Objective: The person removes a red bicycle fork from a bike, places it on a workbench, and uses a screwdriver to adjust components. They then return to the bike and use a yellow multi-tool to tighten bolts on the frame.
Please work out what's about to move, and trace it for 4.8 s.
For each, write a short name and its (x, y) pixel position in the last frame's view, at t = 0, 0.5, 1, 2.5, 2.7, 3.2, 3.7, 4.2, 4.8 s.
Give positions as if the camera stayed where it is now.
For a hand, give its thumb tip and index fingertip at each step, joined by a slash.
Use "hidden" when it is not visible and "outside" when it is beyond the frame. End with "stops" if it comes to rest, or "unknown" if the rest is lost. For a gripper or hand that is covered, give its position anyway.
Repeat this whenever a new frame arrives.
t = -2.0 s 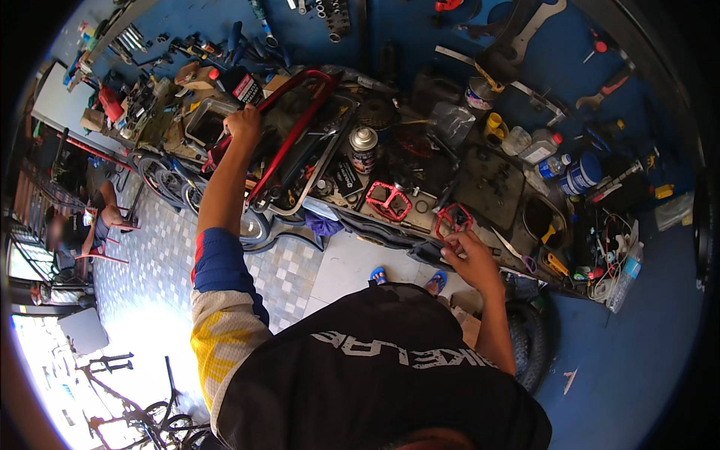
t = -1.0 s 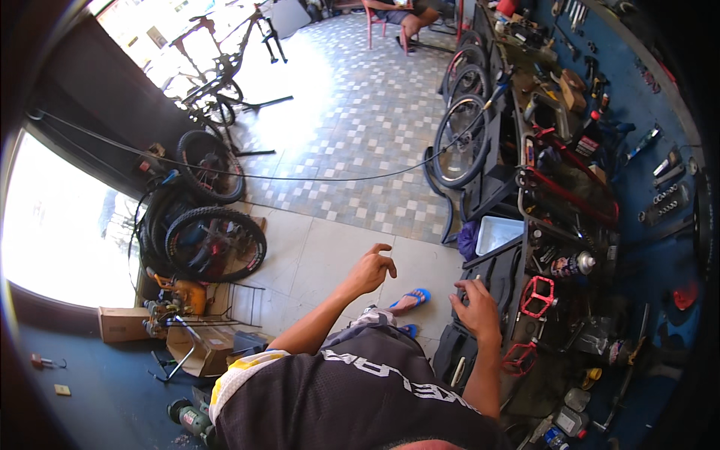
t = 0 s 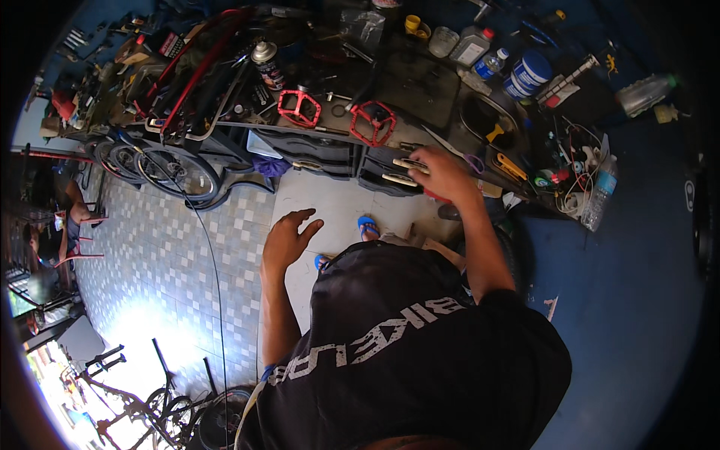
yellow folding hex key multi-tool: (511, 168) (511, 168) (502, 164) (205, 378) (184, 388) (144, 368) (125, 369) (128, 384) (124, 387)
long thin black hose: (219, 298) (219, 298) (219, 298) (219, 298) (219, 298) (219, 298) (219, 298) (219, 298) (184, 418)
left hand: (321, 222)/(312, 212) (328, 227)/(318, 216) (355, 200)/(346, 187) (213, 378)/(209, 370) (190, 385)/(180, 385) (170, 385)/(169, 382) (189, 403)/(194, 406) (176, 402)/(196, 409) (188, 400)/(188, 390)
right hand: (411, 173)/(413, 157) (469, 159)/(475, 156) (509, 176)/(512, 164) (219, 377)/(200, 364) (177, 380)/(181, 377) (147, 367)/(148, 365) (130, 368)/(130, 366) (132, 384)/(133, 380) (129, 386)/(129, 382)

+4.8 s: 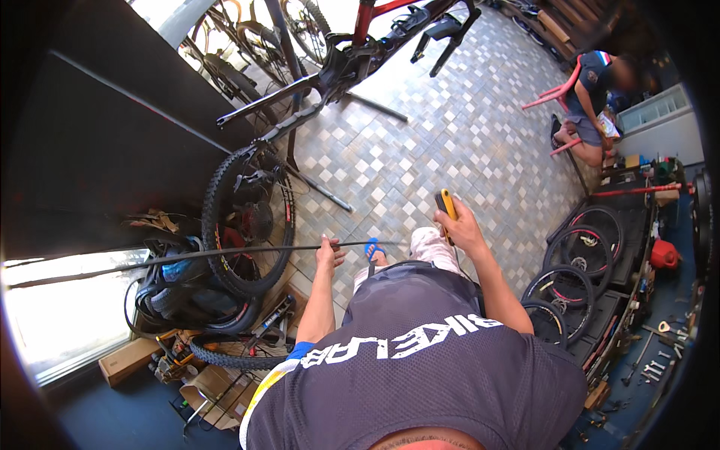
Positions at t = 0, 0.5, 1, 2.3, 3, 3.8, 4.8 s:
yellow folding hex key multi-tool: (447, 211) (447, 205) (427, 154) (377, 130) (367, 134) (368, 126) (362, 123)
long thin black hose: (304, 247) (302, 260) (291, 287) (275, 325) stops
left hand: (324, 233)/(338, 240) (320, 245)/(332, 254) (305, 259)/(316, 270) (375, 133)/(364, 124) (368, 141)/(355, 126) (363, 124)/(356, 118) (346, 104)/(352, 108)
right hand: (435, 211)/(436, 203) (437, 205)/(437, 196) (423, 142)/(417, 154) (369, 123)/(366, 131) (371, 115)/(358, 135) (363, 123)/(363, 130) (354, 119)/(357, 125)

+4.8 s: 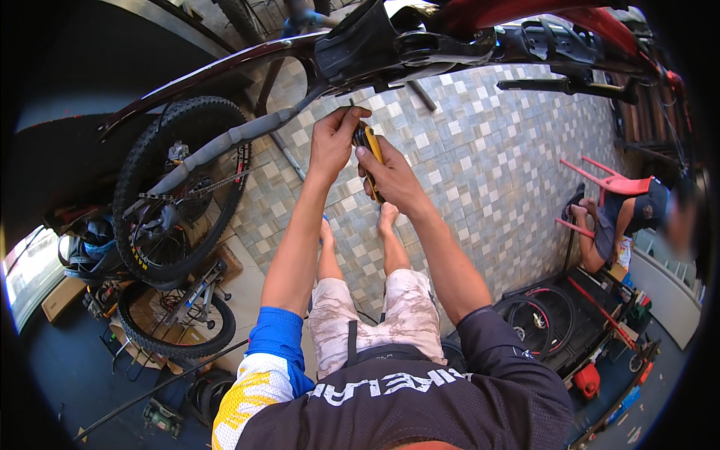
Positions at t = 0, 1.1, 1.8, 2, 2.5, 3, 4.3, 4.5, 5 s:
yellow folding hex key multi-tool: (369, 157) (384, 158) (380, 154) (376, 158) (374, 153) (365, 155) (364, 148) (365, 150) (357, 151)
left hand: (357, 108)/(367, 115) (369, 123)/(375, 118) (373, 158)/(364, 146) (371, 159)/(363, 147) (364, 156)/(356, 150) (354, 113)/(361, 115) (350, 103)/(354, 107) stops
right hand: (359, 148)/(360, 155) (408, 122)/(368, 140) (376, 133)/(368, 143) (374, 139)/(367, 149) (367, 139)/(365, 146) (354, 142)/(352, 150) (363, 142)/(344, 134) (356, 143)/(348, 139) (346, 143)/(344, 144)

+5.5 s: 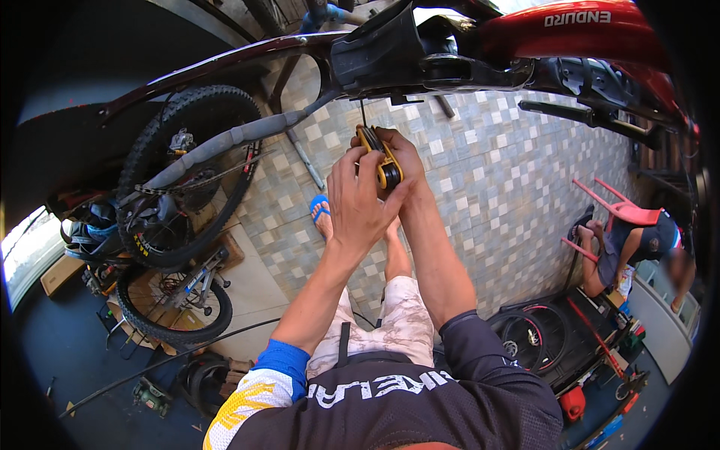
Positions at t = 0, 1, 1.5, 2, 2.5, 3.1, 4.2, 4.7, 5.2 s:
yellow folding hex key multi-tool: (380, 157) (361, 156) (337, 153) (352, 139) (362, 133) (350, 164) (353, 143) (358, 142) hidden
left hand: (407, 186)/(380, 154) (375, 155)/(355, 141) (328, 159)/(332, 142) (316, 136)/(342, 124) (341, 122)/(364, 118) (357, 174)/(344, 153) (352, 159)/(334, 144) (349, 158)/(336, 141) (350, 173)/(348, 161)
right hand: (383, 126)/(363, 128) (357, 122)/(358, 130) (346, 125)/(353, 122) (344, 140)/(362, 126) (354, 127)/(364, 126) (382, 123)/(371, 137) (374, 103)/(366, 116) (379, 99)/(377, 121) (345, 126)/(343, 149)

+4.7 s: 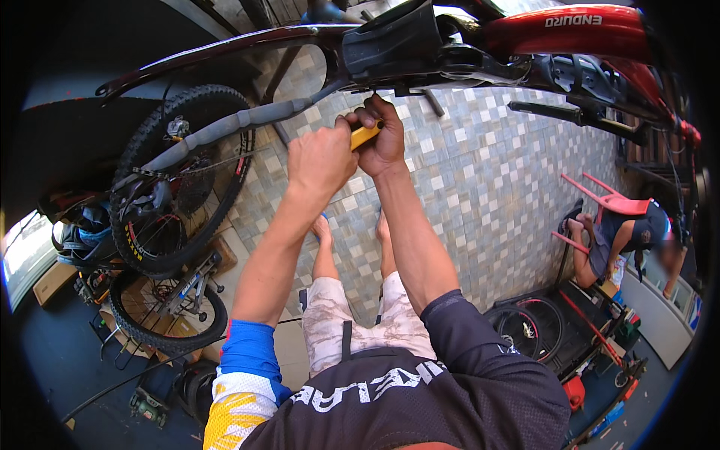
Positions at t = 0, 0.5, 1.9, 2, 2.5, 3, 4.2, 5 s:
yellow folding hex key multi-tool: (360, 137) hidden (365, 145) (361, 146) (381, 153) (399, 159) (378, 161) (384, 159)
left hand: (351, 154)/(338, 137) (349, 170)/(347, 158) (352, 163)/(339, 150) (353, 161)/(341, 149) (395, 150)/(386, 138) (408, 163)/(411, 160) (374, 132)/(399, 129) (381, 122)/(392, 117)
right hand: (380, 96)/(378, 117) (347, 122)/(345, 145) (382, 99)/(380, 117) (380, 100)/(377, 117) (365, 105)/(373, 106) (420, 159)/(403, 155) (403, 140)/(367, 154) (413, 140)/(381, 150)

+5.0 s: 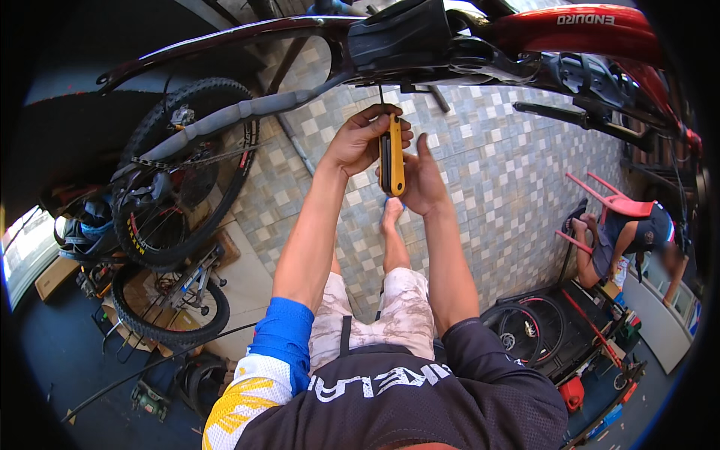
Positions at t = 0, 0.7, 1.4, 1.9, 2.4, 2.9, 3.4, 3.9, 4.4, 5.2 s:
yellow folding hex key multi-tool: (391, 154) (396, 143) (398, 141) (385, 146) (376, 148) (367, 146) (375, 123) (362, 150) (332, 118) (359, 120)
left hand: (389, 117)/(400, 112) (400, 127)/(388, 123) (391, 111)/(398, 110) (379, 109)/(385, 115) (372, 100)/(376, 105) (374, 97)/(374, 103) (388, 126)/(363, 123) (382, 119)/(374, 114) (379, 118)/(364, 108) (359, 116)/(352, 113)
right hand: (420, 136)/(388, 145) (385, 150)/(403, 139) (387, 151)/(405, 141) (377, 151)/(375, 154) (374, 134)/(363, 142) (358, 135)/(360, 148) (351, 140)/(351, 137) (354, 152)/(352, 139) (336, 135)/(333, 122) (364, 124)/(372, 112)

